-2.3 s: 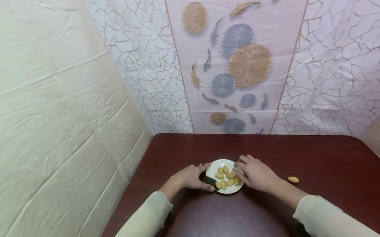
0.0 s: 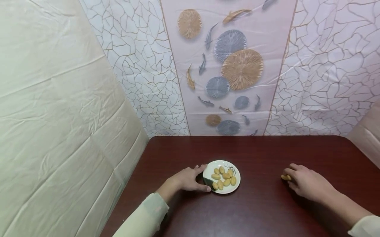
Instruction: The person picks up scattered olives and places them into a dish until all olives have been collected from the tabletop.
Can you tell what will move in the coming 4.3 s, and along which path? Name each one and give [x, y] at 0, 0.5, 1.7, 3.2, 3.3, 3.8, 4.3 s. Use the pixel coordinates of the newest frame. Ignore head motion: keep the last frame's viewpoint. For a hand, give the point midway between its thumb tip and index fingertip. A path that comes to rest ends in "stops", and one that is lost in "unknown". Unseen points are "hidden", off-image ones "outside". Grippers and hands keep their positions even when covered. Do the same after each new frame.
yellow olive: [286, 177] [285, 176] [252, 173] [237, 174] [236, 173] [231, 169] hidden
right hand: [288, 180] [287, 178] [254, 174] [239, 175] [238, 173] [232, 170] unknown

